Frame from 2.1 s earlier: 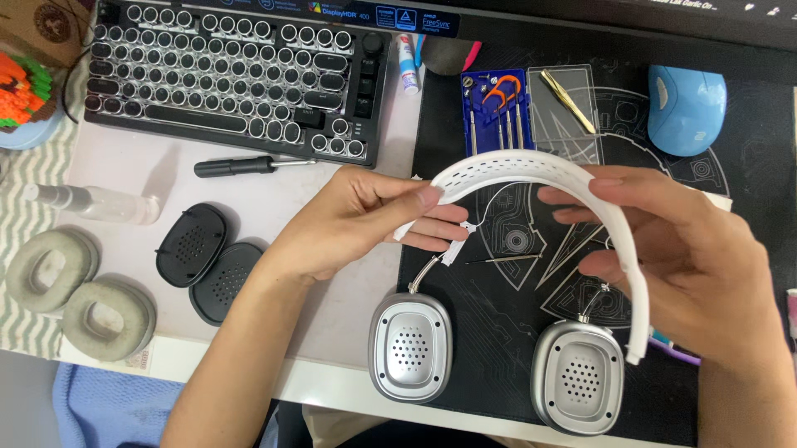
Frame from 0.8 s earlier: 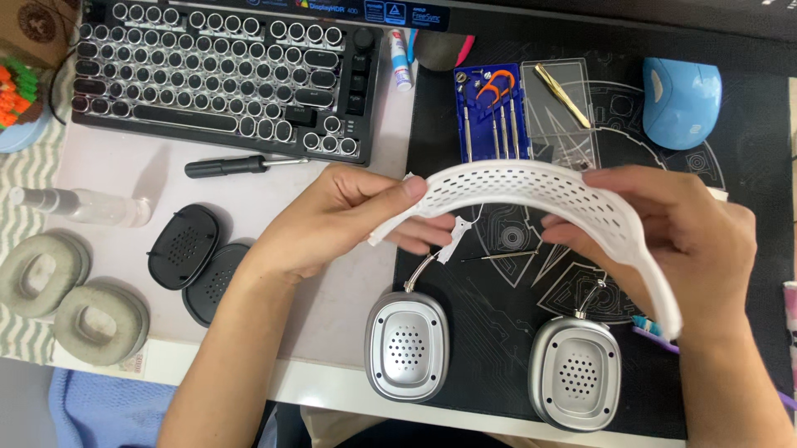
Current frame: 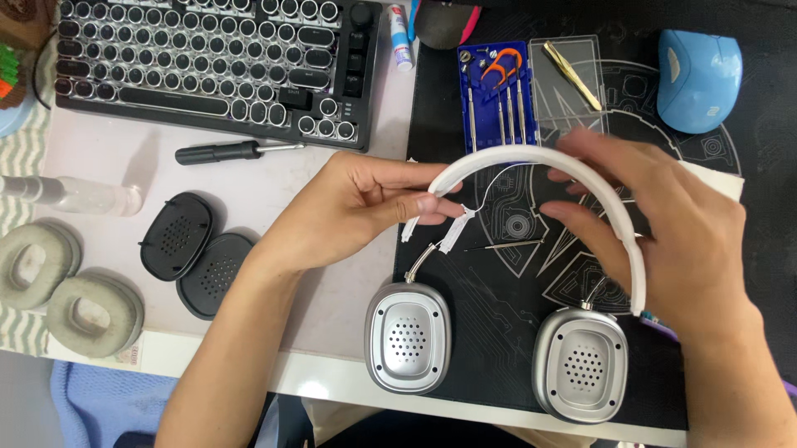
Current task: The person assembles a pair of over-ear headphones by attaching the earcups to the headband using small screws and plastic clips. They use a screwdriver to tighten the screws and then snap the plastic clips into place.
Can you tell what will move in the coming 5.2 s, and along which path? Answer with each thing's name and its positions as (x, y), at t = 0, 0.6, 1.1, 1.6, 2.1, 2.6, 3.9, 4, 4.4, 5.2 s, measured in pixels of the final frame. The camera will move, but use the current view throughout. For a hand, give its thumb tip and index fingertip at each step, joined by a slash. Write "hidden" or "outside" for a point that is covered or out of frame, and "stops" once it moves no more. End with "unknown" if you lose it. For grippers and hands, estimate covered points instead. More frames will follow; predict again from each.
white perforated headband: (538, 154) (543, 120) (528, 98) (532, 86) (523, 92) (523, 151) (519, 185) (521, 186) (522, 190) (525, 194)
white plastic clip: (456, 230) (456, 230) (456, 230) (456, 230) (442, 240) (445, 245) (439, 237) (439, 237) (439, 237) (434, 243)
left hand: (435, 205)/(466, 173) (430, 189)/(453, 153) (421, 180)/(441, 144) (419, 182)/(442, 142) (412, 177)/(433, 144) (426, 200)/(438, 160) (445, 221)/(461, 184) (446, 221)/(461, 184) (441, 240)/(465, 188) (442, 243)/(472, 223)
right hand: (546, 203)/(574, 138) (567, 201)/(566, 176) (603, 188)/(624, 188) (479, 243)/(463, 234) (470, 236)/(458, 235) (474, 260)/(453, 237) (445, 228)/(452, 220) (447, 227)/(453, 218) (451, 228)/(458, 214) (452, 222)/(433, 209)

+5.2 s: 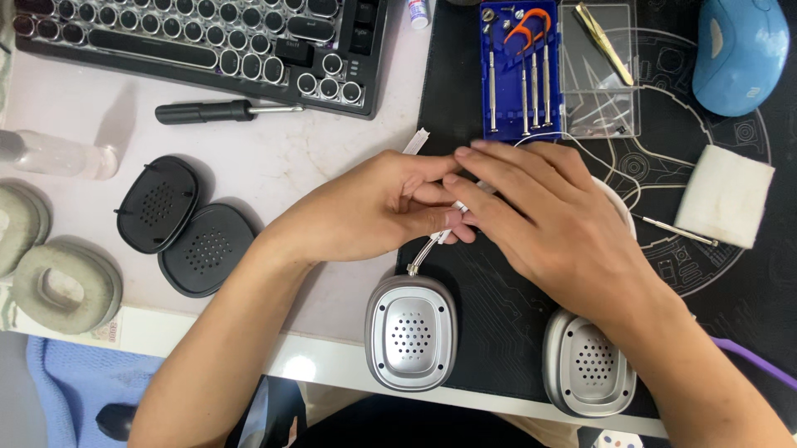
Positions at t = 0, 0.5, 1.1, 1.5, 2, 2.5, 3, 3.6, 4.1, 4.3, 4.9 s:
white perforated headband: (560, 168) (555, 175) (545, 170) (535, 150) (527, 145) (515, 159) (533, 200) (610, 249) (601, 263) (596, 262) (603, 262)
silver earcup with metal stem: (411, 333) (408, 333) (410, 337) (421, 337) (419, 337) (428, 350) (428, 349) (434, 354) (429, 356) stops
white plastic clip: (451, 220) (456, 222) (457, 208) (423, 205) (399, 203) (421, 215) (420, 225) (443, 261) (444, 269) (442, 265) (448, 261)
left hand: (462, 221)/(496, 199) (457, 214)/(491, 183) (444, 232)/(466, 212) (417, 228)/(434, 208) (394, 234)/(408, 221) (410, 243)/(424, 235) (413, 242)/(437, 218) (426, 291)/(454, 296) (425, 292)/(453, 293) (422, 288)/(454, 285) (421, 291)/(448, 275)
right hand: (474, 198)/(454, 182) (493, 209)/(471, 194) (514, 186)/(519, 162) (665, 289)/(668, 272) (617, 279)/(628, 243) (489, 236)/(437, 192) (442, 211)/(468, 230) (493, 227)/(494, 258) (493, 231)/(512, 269) (491, 236)/(506, 265) (502, 231)/(513, 268)

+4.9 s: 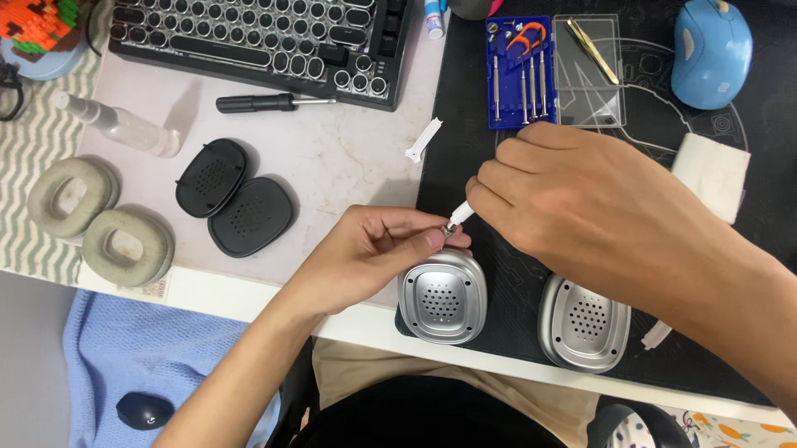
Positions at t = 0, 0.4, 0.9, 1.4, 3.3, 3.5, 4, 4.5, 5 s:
white perforated headband: (590, 202) (596, 205) (592, 203) (598, 211) (610, 184) (611, 189) (622, 167) (620, 188) (622, 180)
silver earcup with metal stem: (442, 297) (438, 292) (443, 291) (441, 295) (447, 290) (444, 285) (452, 279) (447, 285) (438, 291)
white plastic clip: (462, 214) (460, 206) (454, 206) (457, 208) (479, 201) (484, 205) (490, 194) (490, 199) (488, 201)
left hand: (439, 238)/(462, 229) (449, 226)/(458, 217) (447, 225)/(446, 213) (451, 226)/(458, 237) (458, 218)/(473, 221) (454, 204)/(469, 232) (464, 196)/(493, 225) (465, 213)/(487, 208) (467, 219)/(478, 241)
right hand: (507, 182)/(517, 215) (489, 181)/(511, 214) (485, 198)/(498, 213) (485, 206)/(493, 212) (628, 277)/(623, 183) (651, 235)/(623, 188) (650, 185)/(615, 163) (632, 199)/(591, 170) (630, 188)/(586, 172)

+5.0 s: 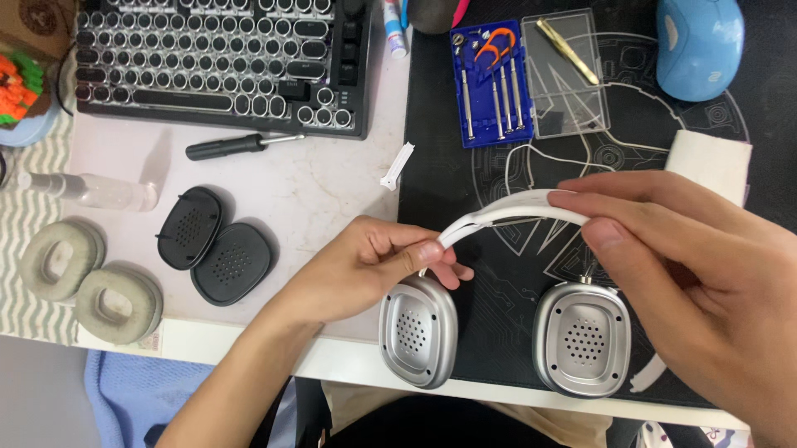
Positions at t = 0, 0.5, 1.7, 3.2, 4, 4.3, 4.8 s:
white perforated headband: (592, 214) (651, 202) (645, 239) (741, 164) (587, 228) stops
silver earcup with metal stem: (417, 332) (420, 314) (440, 316) (402, 294) (415, 280) stops
white plastic clip: (461, 234) (474, 221) (461, 230) (648, 130) stops
small silver precision screwdriver: hidden (512, 223) (512, 223) (512, 223) (499, 215) (496, 207) (455, 220)
left hand: (442, 253)/(456, 273) (452, 246)/(459, 243) (448, 257)/(467, 260) (415, 179)/(421, 243) (397, 176)/(417, 228) (400, 179)/(419, 226) (401, 185)/(417, 227)
right hand: (600, 223)/(554, 204) (625, 201)/(578, 185) (551, 221)/(521, 245) (670, 165)/(667, 143) (502, 228)/(512, 227) (506, 211)/(503, 216) (462, 237)/(452, 230)

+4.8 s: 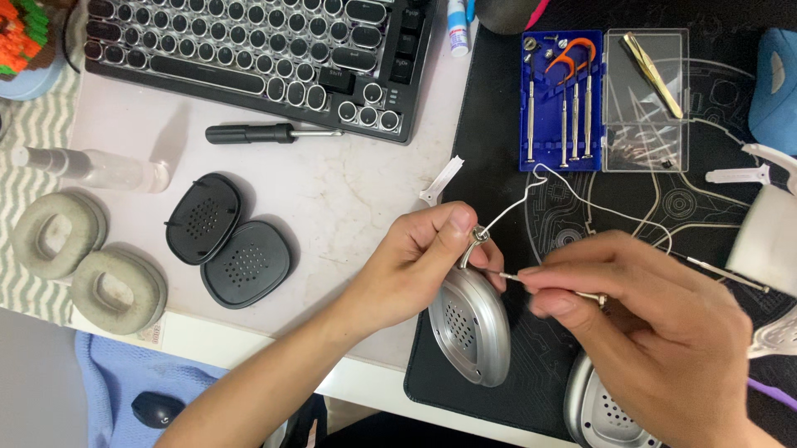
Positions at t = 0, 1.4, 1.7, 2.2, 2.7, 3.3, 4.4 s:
small silver precision screwdriver: (552, 286) (531, 297) (525, 300) (521, 300) (514, 307) (511, 314) (504, 317)
left hand: (469, 216)/(475, 261) (463, 216)/(478, 266) (457, 211)/(476, 263) (455, 207)/(474, 263) (457, 212)/(478, 265) (454, 208)/(477, 270) (462, 218)/(481, 276)
right hand: (537, 290)/(525, 278) (521, 305)/(523, 293) (507, 307)/(515, 294) (499, 298)/(503, 295) (487, 299)/(499, 300) (484, 313)/(498, 304) (477, 314)/(494, 303)

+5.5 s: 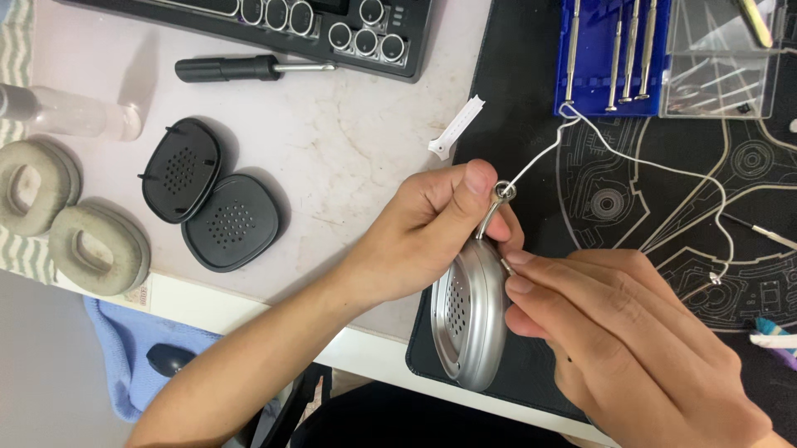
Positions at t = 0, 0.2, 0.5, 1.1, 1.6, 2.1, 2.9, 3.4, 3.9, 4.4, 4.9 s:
left hand: (484, 175)/(501, 237) (484, 177)/(498, 238) (482, 178)/(495, 241) (489, 184)/(501, 242) (483, 184)/(492, 243) (487, 189)/(494, 246) (501, 191)/(504, 246) (482, 186)/(496, 245) (492, 191)/(499, 248) (501, 195)/(506, 250) (488, 196)/(494, 248)
right hand: (505, 287)/(516, 281) (506, 285)/(519, 287) (504, 311)/(516, 289) (500, 305)/(512, 293) (506, 307)/(516, 301) (499, 317)/(510, 301) (507, 318)/(514, 298) (522, 377)/(518, 307) (504, 323)/(516, 300) (512, 319)/(514, 295) (510, 333)/(516, 304)

